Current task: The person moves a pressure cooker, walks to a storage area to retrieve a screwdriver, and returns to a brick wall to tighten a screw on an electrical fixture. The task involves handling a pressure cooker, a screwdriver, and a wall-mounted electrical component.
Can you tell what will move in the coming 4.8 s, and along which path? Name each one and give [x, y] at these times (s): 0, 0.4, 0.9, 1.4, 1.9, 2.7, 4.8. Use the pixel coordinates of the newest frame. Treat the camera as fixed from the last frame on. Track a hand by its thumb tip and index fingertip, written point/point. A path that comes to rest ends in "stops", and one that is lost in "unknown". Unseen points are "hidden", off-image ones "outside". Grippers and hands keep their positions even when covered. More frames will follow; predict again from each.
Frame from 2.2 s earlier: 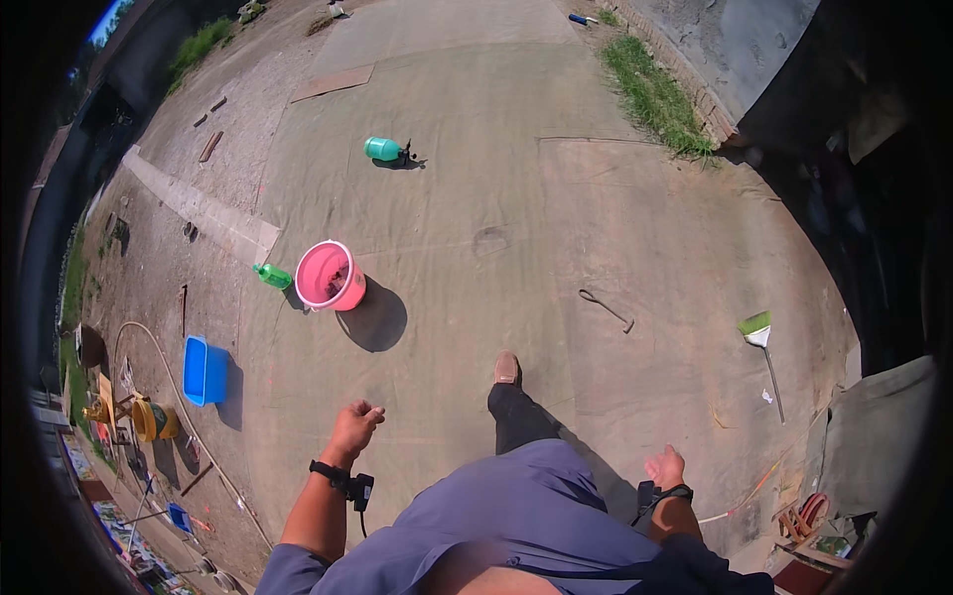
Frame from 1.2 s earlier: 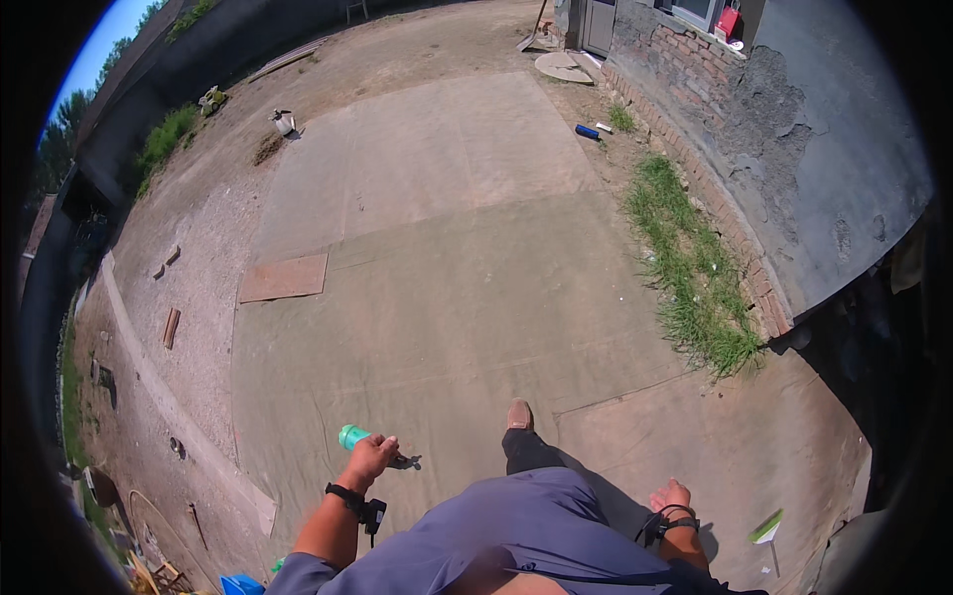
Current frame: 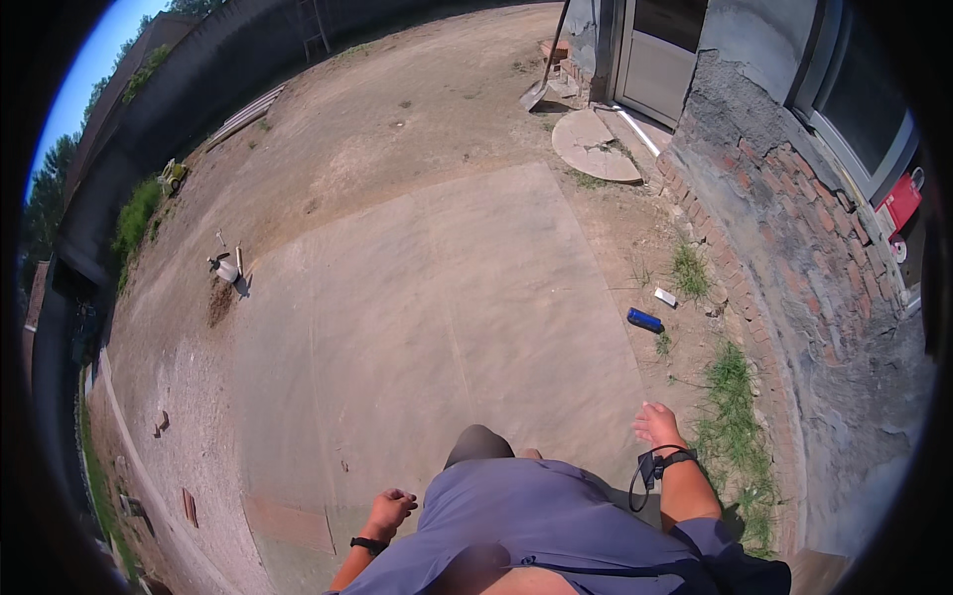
left hand: [409, 498]/[412, 498] [424, 301]/[430, 302] [485, 153]/[488, 157] [553, 71]/[550, 73] [658, 39]/[657, 41] [644, 64]/[643, 71] [835, 157]/[832, 159]
right hand: [643, 406]/[641, 407] [643, 299]/[640, 308] [655, 197]/[651, 206] [661, 136]/[658, 144] [671, 92]/[671, 98] [733, 104]/[728, 110] [866, 227]/[862, 229]

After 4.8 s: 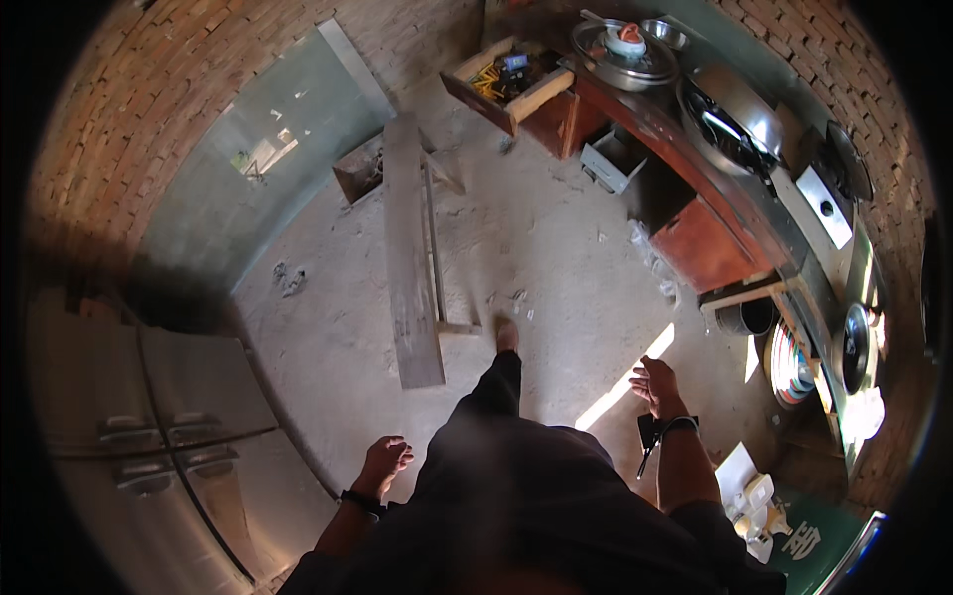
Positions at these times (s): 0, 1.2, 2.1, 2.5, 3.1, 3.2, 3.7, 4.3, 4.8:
black strap bundle: hidden [516, 81] [501, 77] stops
left hand: [405, 449]/[407, 445] [500, 88]/[506, 84] [484, 96]/[487, 93] [499, 91]/[503, 90] [523, 97]/[524, 99] [525, 98]/[523, 99] [533, 95]/[534, 93] [527, 97]/[530, 96] [506, 102]/[507, 103]
right hand: [645, 361]/[639, 366] [595, 212]/[590, 225] [543, 209]/[538, 222] [540, 208]/[535, 221] [534, 210]/[529, 223] [534, 212]/[529, 225] [532, 217]/[527, 230] [534, 214]/[529, 226] [527, 150]/[527, 158]

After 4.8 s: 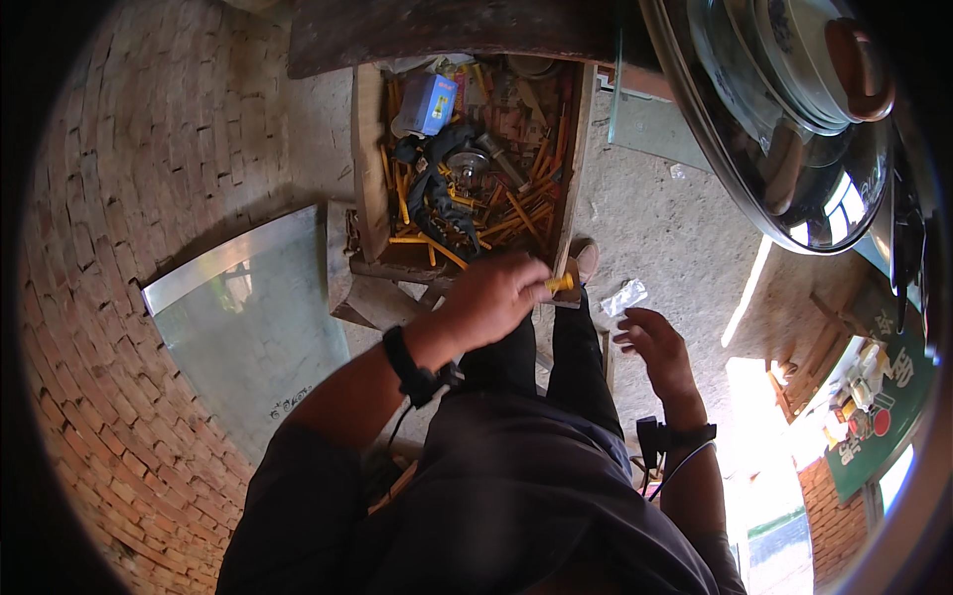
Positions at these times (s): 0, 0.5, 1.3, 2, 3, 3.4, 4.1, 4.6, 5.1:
yellow plastic wall plug: [558, 283] [564, 342] [588, 329] [569, 310] [559, 295] [570, 300] [577, 299] [575, 278] [553, 269]
left hand: [549, 291]/[543, 279] [554, 346]/[547, 338] [507, 130]/[506, 113] [521, 168]/[515, 154] [485, 219]/[485, 208] [448, 228]/[449, 228] [472, 201]/[466, 200] [472, 199]/[474, 197] [490, 252]/[487, 247]
right hand: [633, 330]/[628, 316] [581, 342]/[578, 338] [607, 334]/[602, 335] [591, 323]/[585, 309] [568, 310]/[561, 302] [579, 311]/[571, 305] [585, 309]/[578, 304] [583, 291]/[572, 282] [561, 279]/[548, 268]

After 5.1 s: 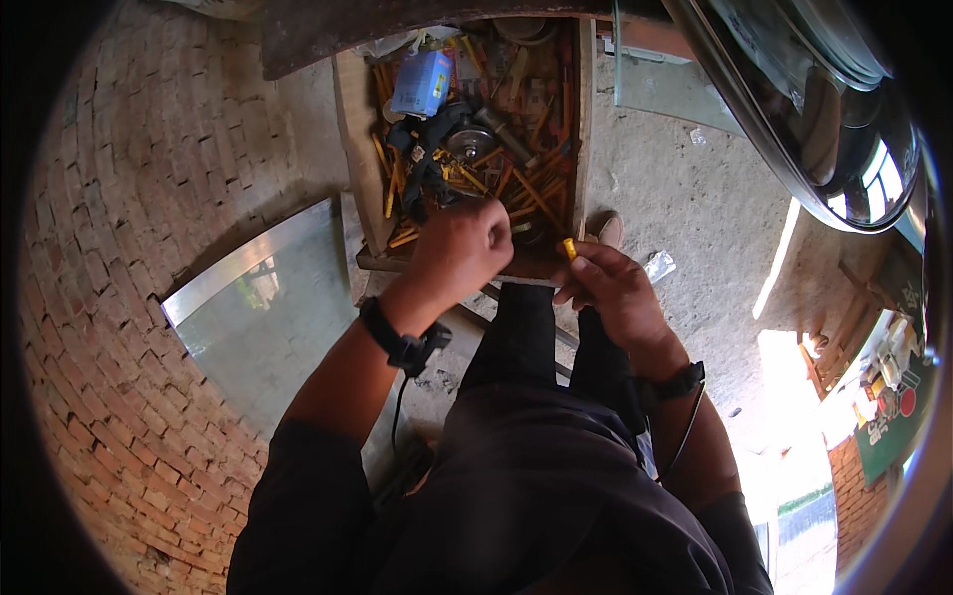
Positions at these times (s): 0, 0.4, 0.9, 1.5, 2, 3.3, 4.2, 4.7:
yellow plastic wall plug: [570, 250] [585, 258] [591, 262] [593, 257] [557, 230] [549, 245] stops
long metal screw: hidden hidden hidden [500, 187] [529, 233] [542, 242] stops
left hand: [501, 236]/[498, 230] [497, 190]/[504, 177] [491, 188]/[502, 175] [502, 187]/[499, 189] [522, 235]/[526, 210] [533, 241]/[535, 213] [527, 231]/[533, 217] [526, 231]/[534, 217]
right hand: [580, 261]/[566, 248] [595, 270]/[583, 259] [597, 274]/[590, 260] [601, 270]/[593, 257] [564, 242]/[553, 233] [562, 248]/[540, 253] [560, 247]/[546, 244] [559, 248]/[546, 244]

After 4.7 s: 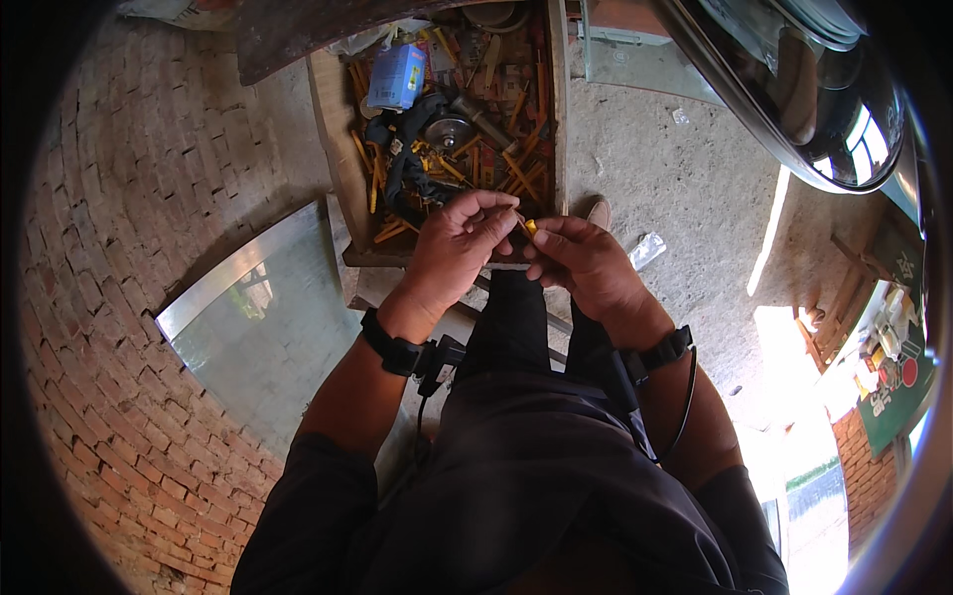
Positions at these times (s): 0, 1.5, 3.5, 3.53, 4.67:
yellow plastic wall plug: [532, 228] [533, 225] [627, 294] [636, 298] [829, 390]
long metal screw: [521, 223] hidden [605, 299] [613, 303] [838, 384]
left hand: [509, 217]/[517, 203] [463, 71]/[464, 68] [579, 293]/[587, 290] [590, 299]/[597, 295] [846, 378]/[840, 374]
right hand: [543, 232]/[531, 230] [550, 233]/[538, 228] [641, 307]/[638, 291] [649, 312]/[646, 297] [825, 401]/[826, 393]

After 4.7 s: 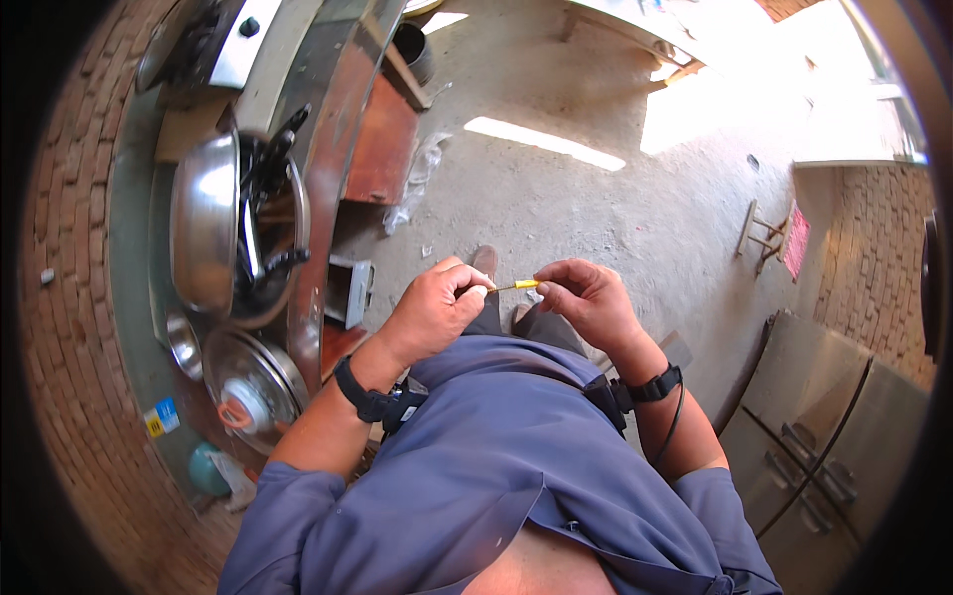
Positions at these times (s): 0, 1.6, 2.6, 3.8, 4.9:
yellow plastic wall plug: [527, 284] [407, 439] hidden [381, 423] [397, 427]
long metal screw: [502, 289] hidden hidden hidden [391, 426]
left hand: [479, 292]/[487, 290] [405, 448]/[408, 444] [393, 448]/[380, 442] [383, 436]/[386, 428] [382, 428]/[387, 420]
right hand: [543, 288]/[539, 279] [405, 432]/[396, 431] [406, 427]/[406, 421] [379, 422]/[384, 418] [387, 423]/[397, 422]

